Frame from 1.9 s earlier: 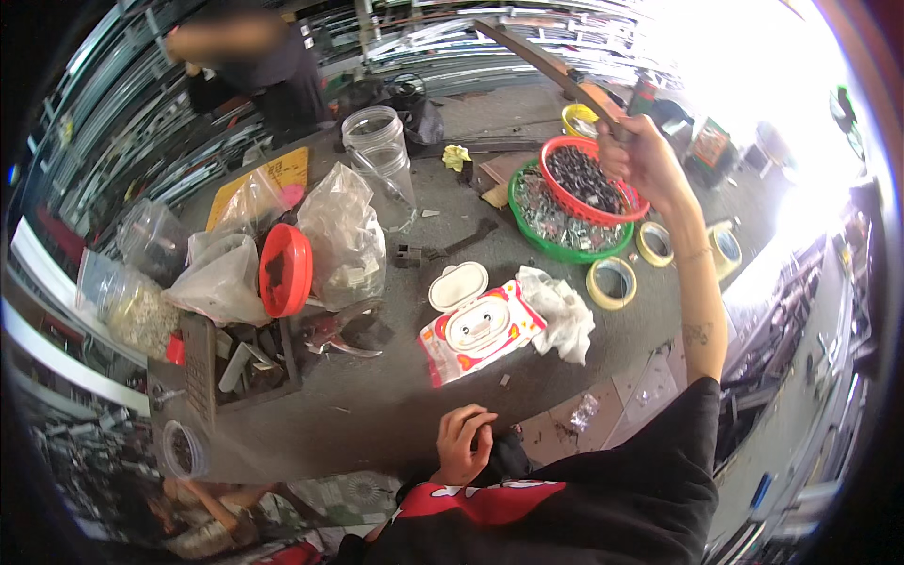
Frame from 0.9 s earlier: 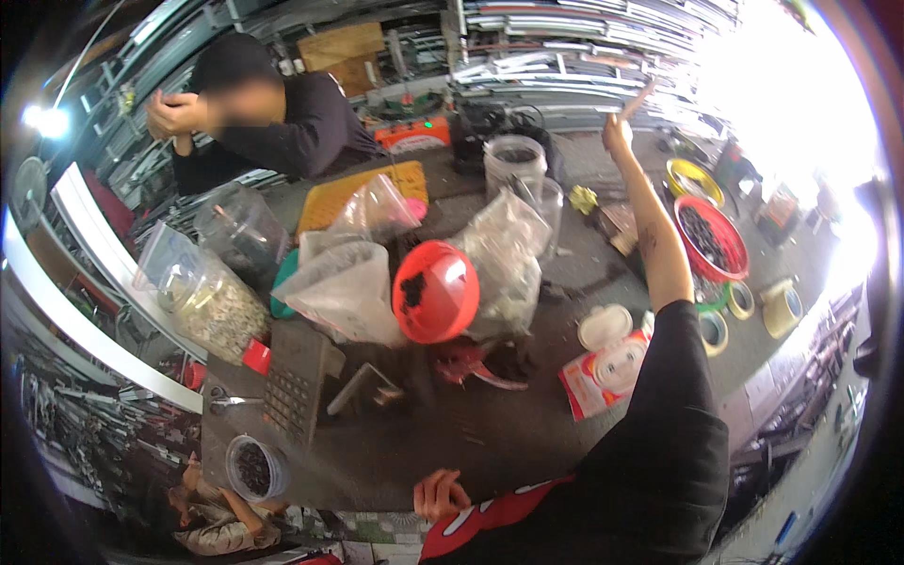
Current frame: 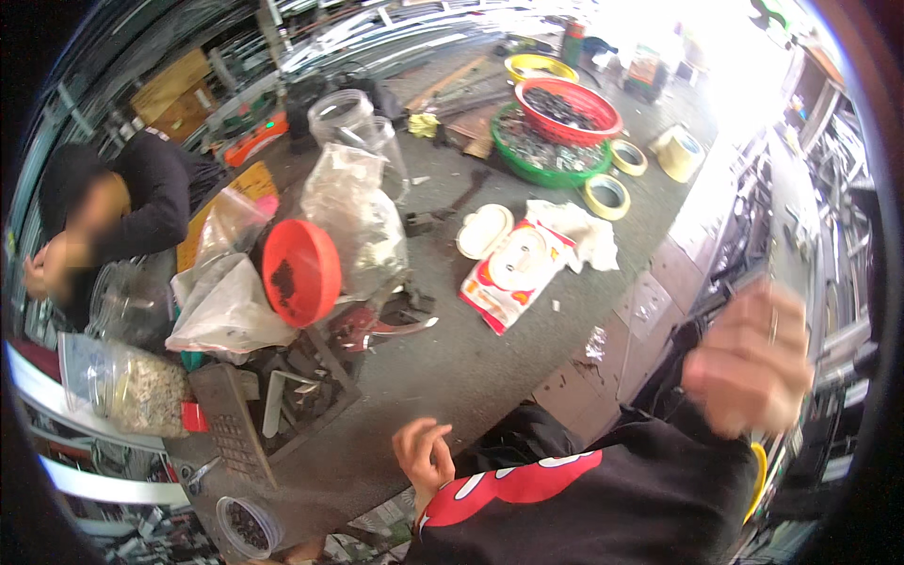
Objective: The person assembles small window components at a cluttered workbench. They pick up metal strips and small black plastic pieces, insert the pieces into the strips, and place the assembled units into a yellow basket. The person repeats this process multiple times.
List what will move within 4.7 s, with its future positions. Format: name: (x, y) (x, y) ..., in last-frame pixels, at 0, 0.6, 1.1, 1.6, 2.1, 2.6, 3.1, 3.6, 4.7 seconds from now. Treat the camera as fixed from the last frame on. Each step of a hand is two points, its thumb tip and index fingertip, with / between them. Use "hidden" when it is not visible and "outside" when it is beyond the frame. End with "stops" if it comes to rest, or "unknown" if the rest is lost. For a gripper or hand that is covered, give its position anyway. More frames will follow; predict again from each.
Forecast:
grey metal channel strip: hidden hidden outside outside outside outside outside (635, 560) hidden
left hand: (439, 436)/(449, 428) (610, 446)/(625, 433) (598, 526)/(622, 511) outside outside outside (633, 543)/(642, 542) (705, 517)/(710, 518) (650, 551)/(664, 552)

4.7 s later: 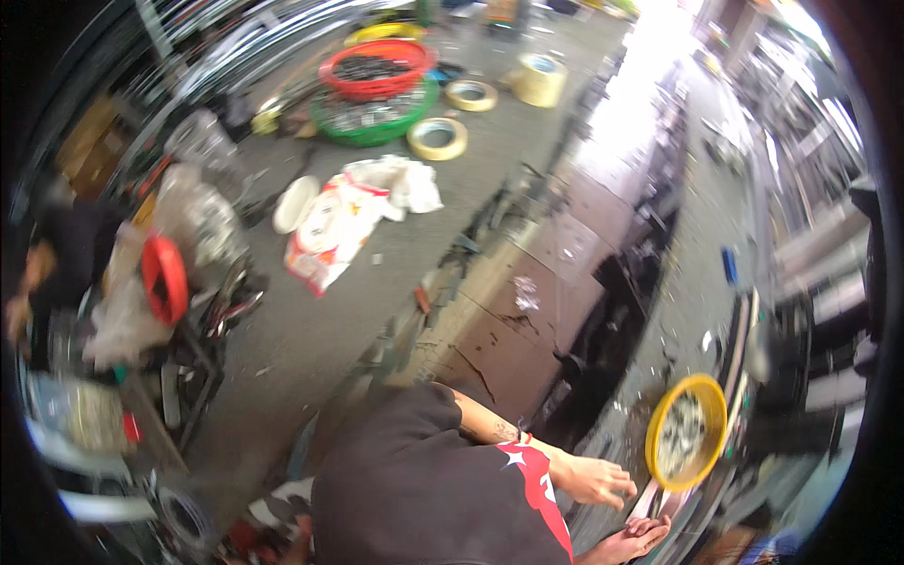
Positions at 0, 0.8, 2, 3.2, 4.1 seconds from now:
grey metal channel strip: hidden (564, 524) (566, 525) (587, 551) (558, 547)
thin metal needle: hidden outside (523, 557) hidden hidden
left hand: (595, 504)/(612, 505) outside/(543, 558) (554, 562)/(553, 562) (579, 545)/outside (550, 552)/outside
right hand: (659, 523)/(666, 510) outside (508, 559)/(501, 549) outside (507, 555)/(503, 542)

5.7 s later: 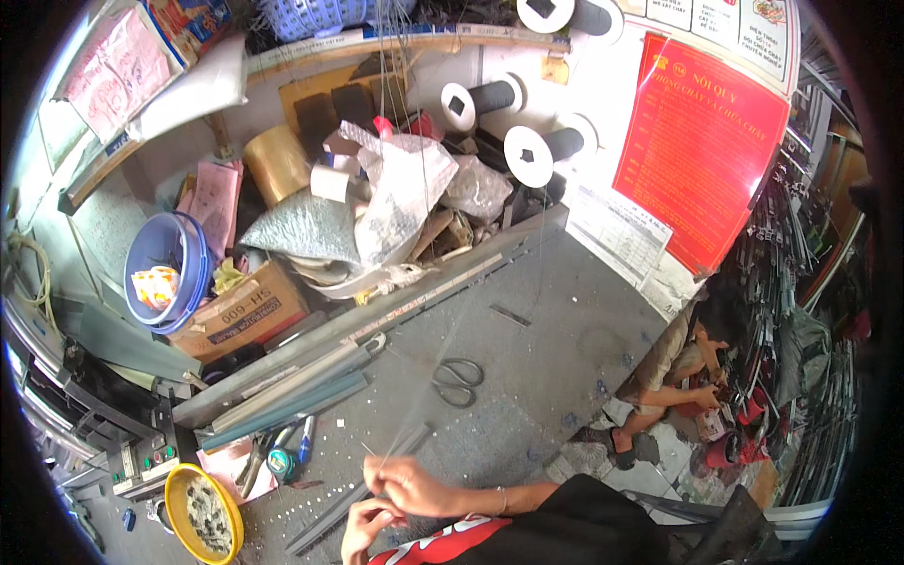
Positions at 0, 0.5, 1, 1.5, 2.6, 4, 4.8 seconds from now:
thin dark cord: (431, 374) (381, 541) outside hidden hidden hidden hidden
left hand: (398, 513)/(398, 498) (335, 535)/(341, 536) outside unknown
right hand: (390, 480)/(382, 484) (407, 449)/(398, 454) (505, 349)/(498, 348) (186, 515)/(201, 522) (327, 410)/(318, 410) (404, 409)/(388, 375) (329, 511)/(323, 513)

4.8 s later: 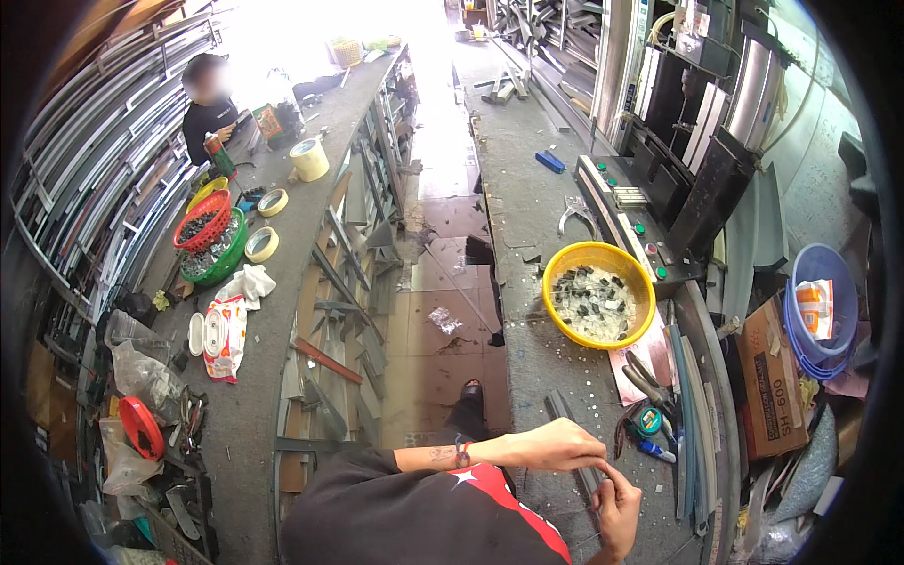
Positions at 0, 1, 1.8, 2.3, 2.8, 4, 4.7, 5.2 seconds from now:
grey metal channel strip: (585, 466) (585, 466) (585, 466) (585, 466) (586, 474) (564, 435) (572, 439) (572, 439)
left hand: (597, 467)/(594, 458) (601, 494)/(598, 491) (587, 440)/(582, 441) (609, 475)/(604, 476) (562, 484)/(593, 463) (551, 435)/(557, 416) (570, 469)/(580, 446) (569, 467)/(579, 446)
right hand: (602, 480)/(597, 465) (594, 499)/(595, 487) (632, 484)/(628, 488) (607, 481)/(610, 465) (642, 509)/(632, 505) (490, 466)/(481, 470) (529, 477)/(513, 480) (521, 484)/(506, 488)

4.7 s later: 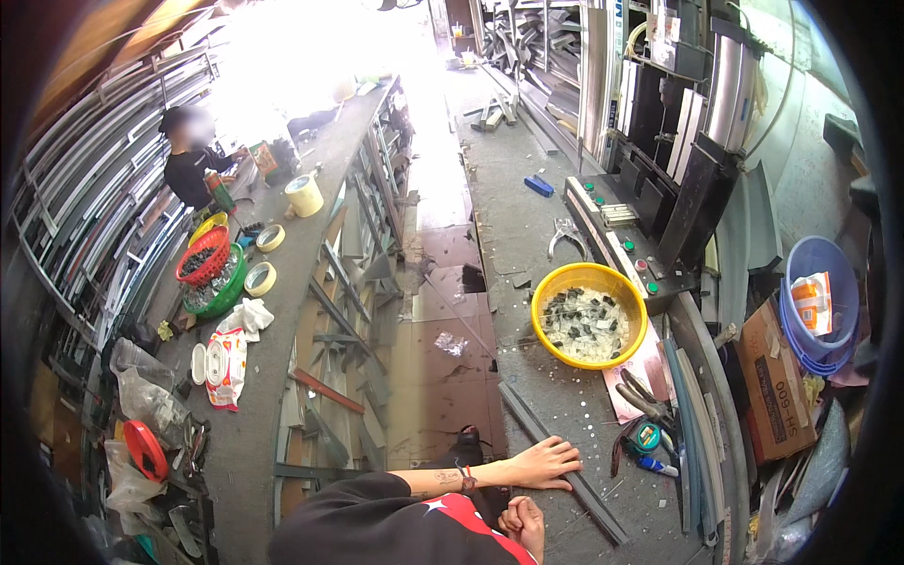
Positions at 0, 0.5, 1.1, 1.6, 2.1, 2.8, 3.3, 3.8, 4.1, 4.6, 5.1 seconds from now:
left hand: (569, 489)/(579, 466) (568, 488)/(578, 466) (569, 489)/(576, 466) (570, 490)/(577, 466) (569, 488)/(577, 465) (569, 486)/(576, 462) (568, 486)/(575, 467) (558, 461)/(574, 455) (548, 446)/(564, 421) (545, 434)/(554, 410) (547, 432)/(556, 408)
right hand: (526, 499)/(510, 502) (519, 506)/(503, 510) (518, 502)/(506, 510) (513, 502)/(501, 510) (512, 506)/(500, 514) (501, 508)/(490, 513) (504, 506)/(492, 512) (505, 507)/(492, 512) (501, 508)/(491, 511) (504, 497)/(494, 500) (511, 500)/(500, 501)

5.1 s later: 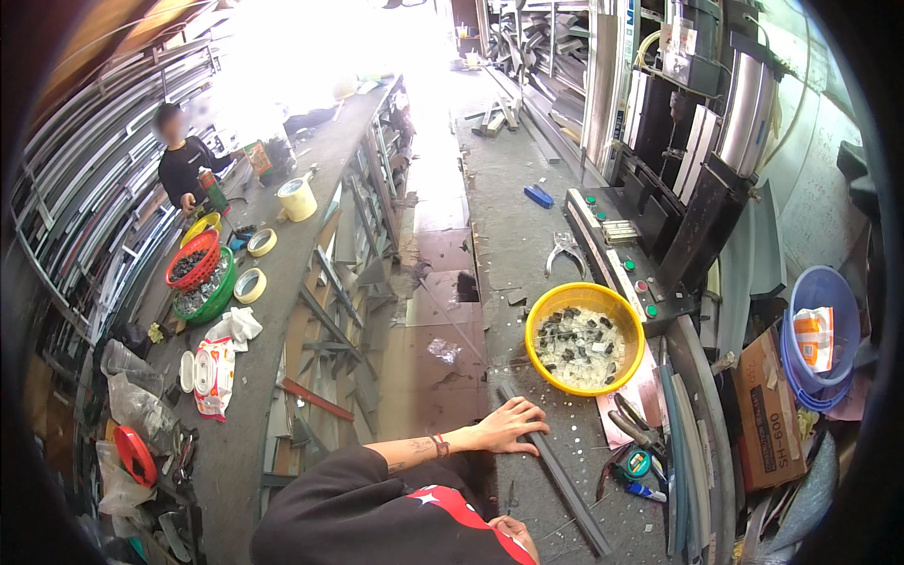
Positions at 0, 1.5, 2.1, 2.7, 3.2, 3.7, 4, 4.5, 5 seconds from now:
thin metal needle: hidden hidden (535, 490) hidden hidden (538, 487) (550, 483) (575, 473) (607, 459)
small black plastic piece: hidden hidden hidden hidden hidden hidden hidden (561, 383) (574, 454)
left hand: (536, 453)/(546, 429) (516, 414)/(526, 400) (568, 360)/(583, 360) (588, 297)/(592, 292) (560, 318)/(567, 322) (557, 311)/(558, 308) (561, 318)/(560, 311) (556, 378)/(554, 379) (570, 448)/(577, 439)
right hand: (496, 520)/(486, 520) (500, 521)/(488, 521) (494, 514)/(483, 511) (496, 513)/(485, 509) (497, 512)/(483, 509) (495, 514)/(481, 510) (492, 516)/(478, 513) (515, 505)/(504, 507) (580, 475)/(581, 477)

